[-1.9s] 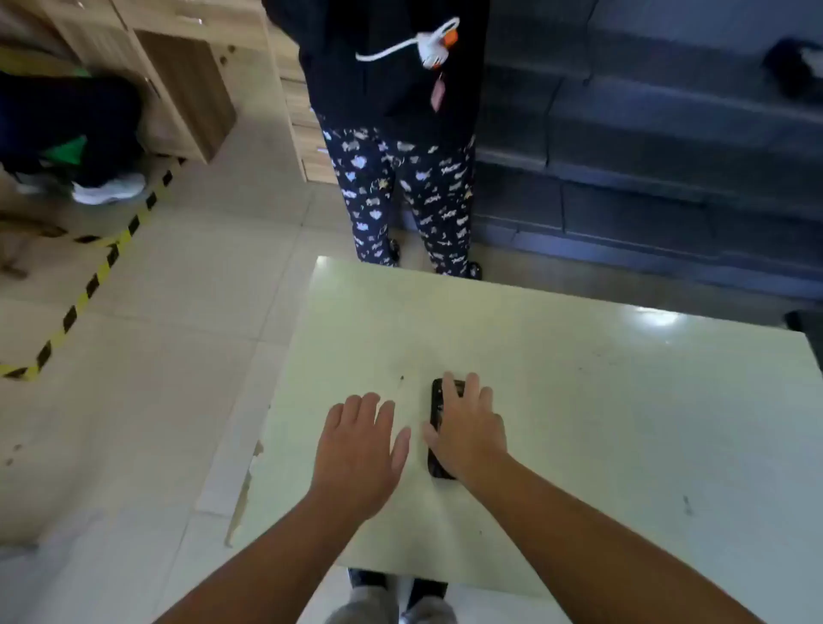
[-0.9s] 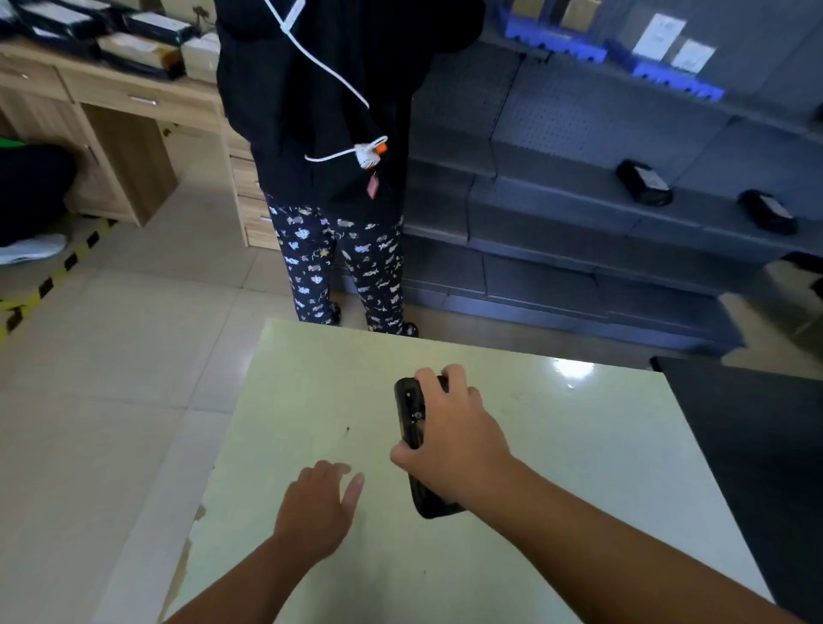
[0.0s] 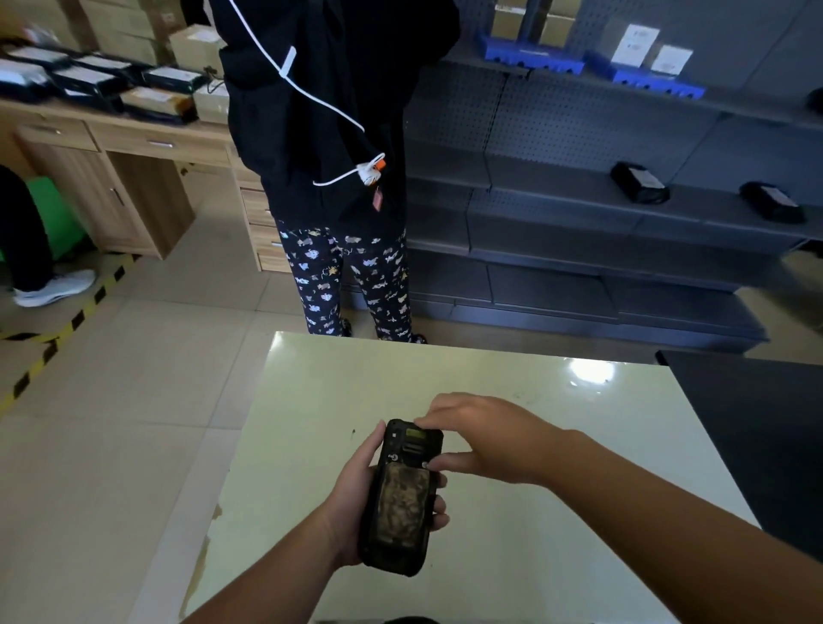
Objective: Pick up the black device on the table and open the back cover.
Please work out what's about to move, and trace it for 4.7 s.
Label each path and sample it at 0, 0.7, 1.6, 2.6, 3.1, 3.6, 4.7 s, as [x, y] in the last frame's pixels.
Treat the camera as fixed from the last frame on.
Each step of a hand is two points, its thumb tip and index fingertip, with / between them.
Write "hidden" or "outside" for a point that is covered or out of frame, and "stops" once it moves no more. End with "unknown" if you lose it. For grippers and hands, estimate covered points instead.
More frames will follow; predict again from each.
black handheld device: [401, 497] [402, 507] [388, 482] [400, 484] [380, 473] [376, 469] [347, 476]
worn brownish back cover: [403, 504] [404, 516] [390, 494] [405, 498] [386, 475] [380, 466] [440, 460]
left hand: [397, 421]/[442, 465] [392, 436]/[445, 475] [365, 418]/[419, 447] [377, 420]/[428, 439] [354, 416]/[408, 433] [350, 415]/[398, 429] [325, 418]/[384, 438]
right hand: [426, 459]/[412, 433] [390, 468]/[401, 445] [403, 435]/[403, 442] [413, 459]/[401, 435] [375, 440]/[377, 435] [357, 470]/[375, 432] [431, 466]/[441, 452]

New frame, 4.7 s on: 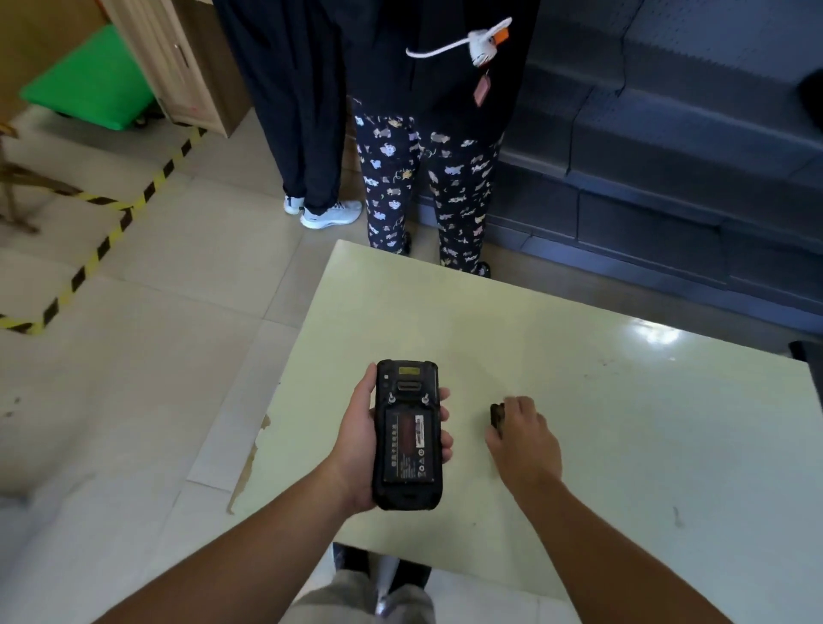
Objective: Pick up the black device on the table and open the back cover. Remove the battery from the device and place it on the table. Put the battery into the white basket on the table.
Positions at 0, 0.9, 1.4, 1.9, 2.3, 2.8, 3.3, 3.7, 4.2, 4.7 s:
black handheld device: [408, 435] [424, 464] [434, 490] [434, 485] [433, 491] [425, 467] [443, 462] [429, 450] [431, 445] [467, 467]
worn brownish back cover: [504, 422] [512, 441] stops
black rectangular battery: [409, 444] [420, 459] [433, 479] [433, 480] [438, 487] [449, 472] [489, 455] [555, 487] [586, 533] [738, 560]
left hand: [390, 364]/[455, 399] [401, 377]/[465, 413] [406, 393]/[466, 436] [406, 391]/[463, 429] [415, 396]/[465, 438] [396, 391]/[461, 415] [437, 397]/[452, 424] [448, 445]/[405, 396] [445, 448]/[399, 404] [623, 558]/[620, 505]
right hand: [492, 426]/[505, 413] [421, 528]/[426, 446] [437, 525]/[425, 448] [429, 523]/[422, 439] [394, 507]/[431, 449] [411, 469]/[438, 445] [478, 460]/[488, 435] [540, 480]/[552, 467] [570, 521]/[583, 509] [734, 553]/[747, 543]

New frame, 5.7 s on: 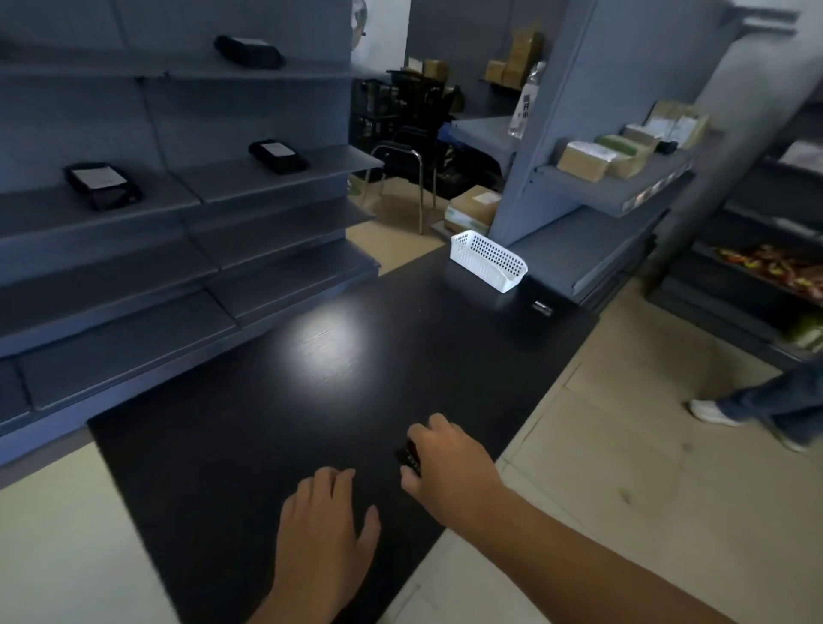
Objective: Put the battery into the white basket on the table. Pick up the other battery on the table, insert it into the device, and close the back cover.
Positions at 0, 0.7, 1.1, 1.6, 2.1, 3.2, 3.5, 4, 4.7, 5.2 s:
black rectangular battery: [413, 457] [570, 285] [574, 250] [520, 238] [499, 255] [545, 240] hidden hidden hidden hidden
black rectangular battery: [543, 308] [543, 308] [543, 308] [543, 308] [543, 308] [517, 323] [487, 404] outside hidden hidden
left hand: [381, 501]/[359, 456] [522, 331]/[500, 316] [536, 289]/[513, 281] [507, 274]/[488, 272] [500, 294]/[482, 295] [513, 346]/[489, 348] [497, 455]/[465, 468] outside unknown
right hand: [400, 465]/[411, 442] [547, 308]/[546, 301] [554, 275]/[551, 268] [508, 258]/[508, 253] [489, 268]/[489, 266] [524, 325]/[500, 322] [498, 410]/[470, 414] outside unknown

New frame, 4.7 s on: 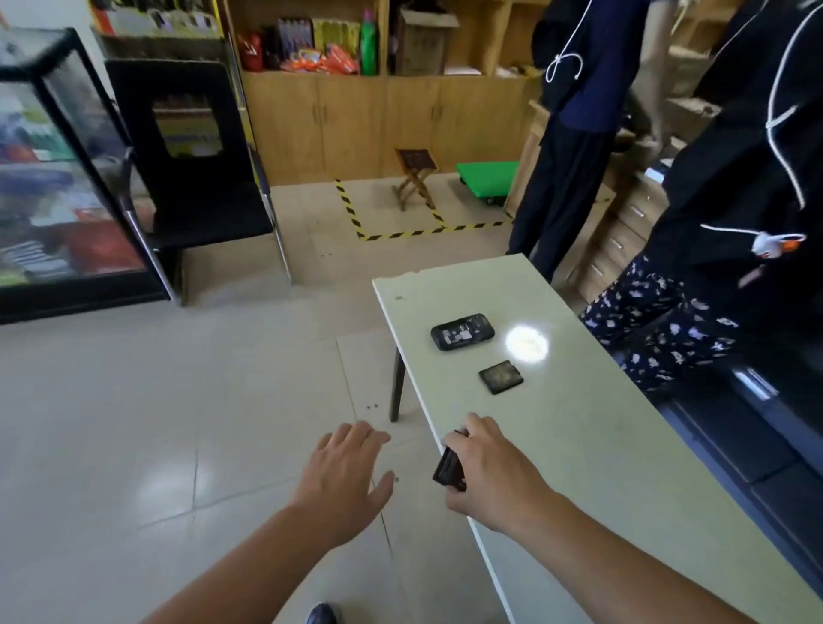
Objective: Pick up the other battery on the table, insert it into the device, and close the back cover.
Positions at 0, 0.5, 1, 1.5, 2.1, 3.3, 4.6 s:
black handheld device: [462, 332] [462, 332] [469, 328] [464, 323] [470, 311] [490, 279] [480, 292]
black rectangular battery: [450, 468] [433, 342] [462, 330] [480, 315] [466, 299] [488, 280] [481, 287]
left hand: [395, 466]/[391, 428] [411, 320]/[414, 307] [472, 334]/[466, 312] [477, 319]/[473, 320] [490, 279]/[493, 319] [511, 251]/[517, 282] [500, 266]/[508, 299]
right hand: [449, 484]/[453, 455] [428, 340]/[434, 325] [458, 324]/[467, 312] [472, 308]/[479, 300] [455, 293]/[468, 280] [479, 271]/[494, 265] [467, 282]/[473, 271]

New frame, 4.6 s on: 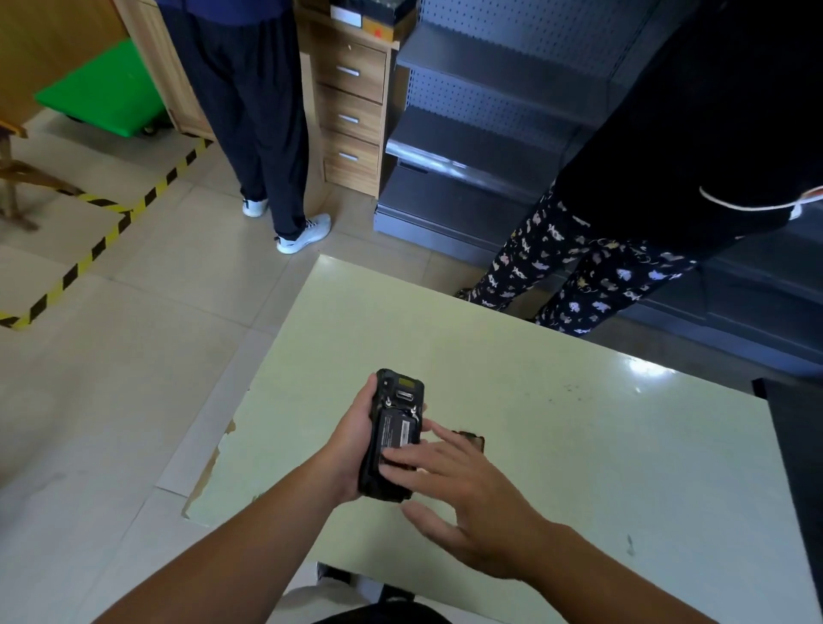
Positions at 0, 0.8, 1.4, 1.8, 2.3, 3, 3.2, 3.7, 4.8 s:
black handheld device: [392, 435] [355, 463] [403, 427] [423, 417] [416, 404] [436, 396] [440, 404] [451, 400] [466, 422]
worn brownish back cover: [469, 444] [459, 448] [430, 404] [433, 412] [444, 412] [449, 404] [453, 408] [465, 409] [467, 432]
black rectangular battery: [397, 441] [358, 471] [401, 435] [416, 429] [414, 412] hidden hidden hidden hidden
left hand: [382, 376]/[432, 412] [339, 407]/[392, 430] [376, 377]/[433, 399] [398, 361]/[452, 390] [386, 351]/[447, 379] [420, 333]/[470, 380] [428, 337]/[476, 391] [439, 331]/[493, 384] [477, 388]/[510, 405]
right hand: [405, 496]/[387, 458] [445, 458]/[463, 435] [406, 406]/[427, 378] [401, 416]/[426, 375] [416, 414]/[444, 374] [414, 408]/[452, 361] [416, 412]/[458, 363] [427, 411]/[475, 359] [480, 397]/[497, 384]

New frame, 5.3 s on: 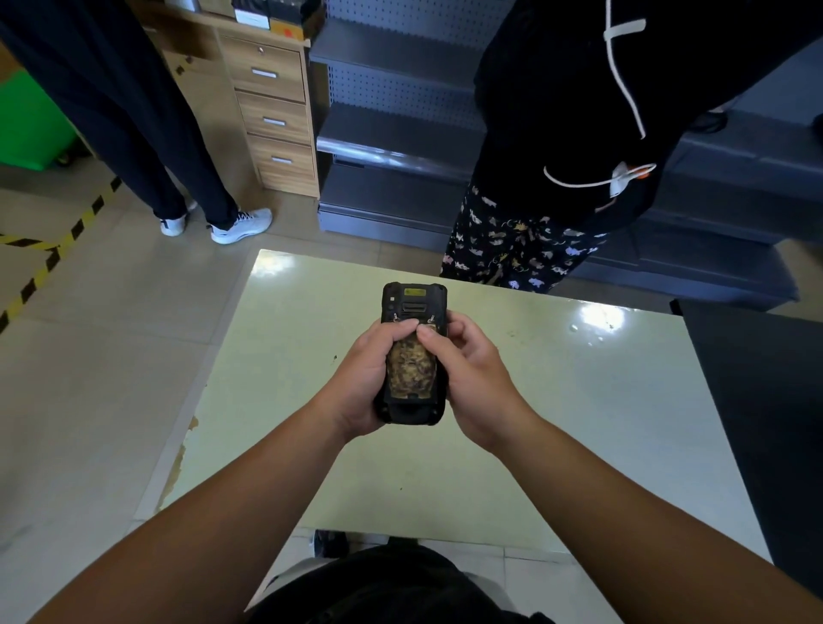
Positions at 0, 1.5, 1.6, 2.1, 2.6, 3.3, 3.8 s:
black handheld device: [413, 354] [394, 347] [392, 347] [390, 364] [388, 376] [403, 389] [379, 415]
worn brownish back cover: [411, 365] [394, 354] [392, 355] [390, 372] [388, 372] hidden hidden
left hand: [416, 325]/[430, 329] [378, 313]/[419, 325] [377, 314]/[423, 325] [375, 335]/[425, 341] [353, 314]/[409, 335] [365, 380]/[364, 391] [317, 427]/[312, 414]
right hand: [422, 330]/[421, 314] [433, 332]/[408, 323] [436, 326]/[411, 318] [442, 330]/[414, 320] [357, 361]/[394, 302] [366, 379]/[400, 339] [358, 408]/[384, 371]

